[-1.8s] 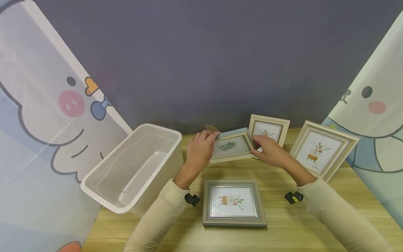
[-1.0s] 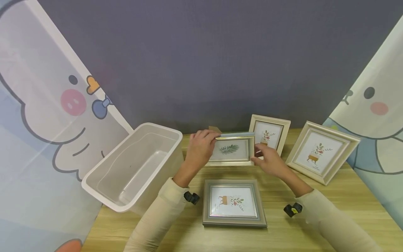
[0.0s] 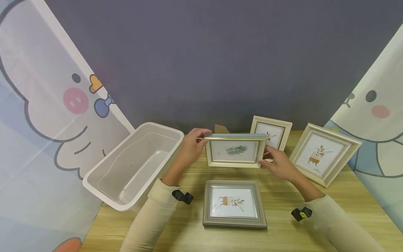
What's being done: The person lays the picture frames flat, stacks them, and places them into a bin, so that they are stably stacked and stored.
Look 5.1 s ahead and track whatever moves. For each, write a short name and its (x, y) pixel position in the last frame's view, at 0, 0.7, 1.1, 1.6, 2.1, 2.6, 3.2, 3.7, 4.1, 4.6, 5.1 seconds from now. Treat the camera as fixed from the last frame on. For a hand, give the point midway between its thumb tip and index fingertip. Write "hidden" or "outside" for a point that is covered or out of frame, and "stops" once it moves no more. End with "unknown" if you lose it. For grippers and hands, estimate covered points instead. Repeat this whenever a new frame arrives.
cream picture frame with leaf print: (236, 150) (236, 152) (235, 156) (236, 156) (237, 156) (236, 156) (236, 160) (235, 170) (236, 177) (237, 183) (236, 194)
left hand: (210, 137) (207, 136) (207, 139) (208, 140) (208, 140) (209, 142) (209, 143) (209, 151) (211, 159) (212, 165) (211, 176)
right hand: (261, 161) (261, 161) (260, 164) (261, 163) (262, 164) (261, 164) (260, 169) (259, 171) (261, 179) (263, 186) (266, 193)

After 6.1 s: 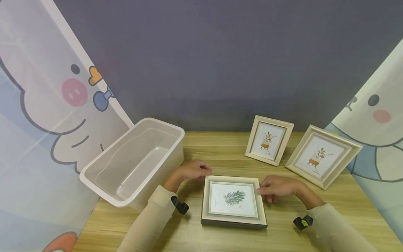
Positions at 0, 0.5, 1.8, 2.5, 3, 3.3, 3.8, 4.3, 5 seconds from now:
left hand: (211, 176) (218, 167) (241, 141) (253, 134) (255, 134) (254, 135) (257, 135) (258, 131) (253, 129)
right hand: (265, 199) (263, 185) (272, 134) (276, 122) (279, 119) (276, 120) (280, 119) (282, 115) (280, 116)

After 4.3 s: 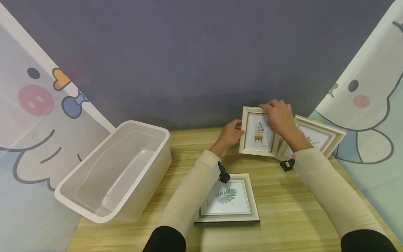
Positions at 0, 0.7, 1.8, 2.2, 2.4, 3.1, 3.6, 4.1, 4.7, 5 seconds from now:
cream picture frame with deer print: (260, 132) (253, 133) (241, 138) (233, 137) (233, 139) (237, 140) (240, 140) (238, 145) (237, 146) (236, 148)
left hand: (245, 126) (240, 124) (237, 125) (237, 124) (238, 126) (234, 126) (219, 121) (216, 131) stops
right hand: (268, 108) (267, 109) (265, 128) (259, 138) (256, 141) (261, 145) (264, 145) (263, 146) (262, 148) (263, 150)

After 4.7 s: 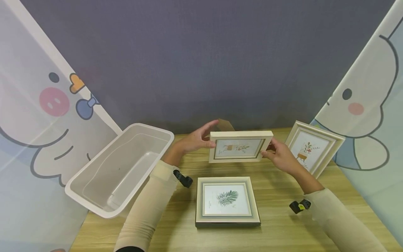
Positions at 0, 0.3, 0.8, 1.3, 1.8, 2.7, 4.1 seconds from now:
cream picture frame with deer print: (238, 147) (237, 149) (238, 151) (238, 150) (238, 148) (239, 152) (233, 181)
left hand: (216, 132) (217, 133) (216, 134) (216, 133) (213, 131) (214, 134) (207, 163)
right hand: (263, 150) (263, 153) (262, 154) (263, 153) (263, 153) (264, 156) (260, 172)

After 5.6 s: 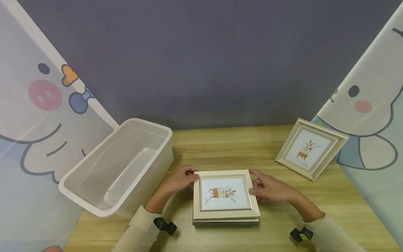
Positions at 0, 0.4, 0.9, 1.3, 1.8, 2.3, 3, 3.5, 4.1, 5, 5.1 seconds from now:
left hand: (199, 179) (199, 179) (208, 167) (225, 158) (249, 152) (267, 149) (281, 145) (288, 142) (289, 145) (289, 142) (288, 141)
right hand: (250, 182) (249, 183) (253, 179) (263, 165) (282, 148) (299, 139) (322, 124) (318, 126) (315, 127) (321, 125) (320, 124)

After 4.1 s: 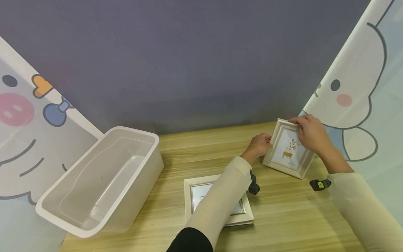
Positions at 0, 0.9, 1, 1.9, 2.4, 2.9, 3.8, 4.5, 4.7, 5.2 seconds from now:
ridged cream picture frame with deer print: (292, 148) (293, 146) (292, 146) (272, 140) (257, 142) (243, 144) (223, 157) (229, 157) (231, 159) (228, 161)
left hand: (276, 142) (277, 139) (275, 139) (263, 127) (255, 126) (246, 129) (224, 143) (206, 146) (200, 150) (199, 149)
right hand: (300, 123) (305, 121) (305, 120) (299, 123) (286, 133) (272, 141) (250, 156) (258, 156) (260, 157) (259, 160)

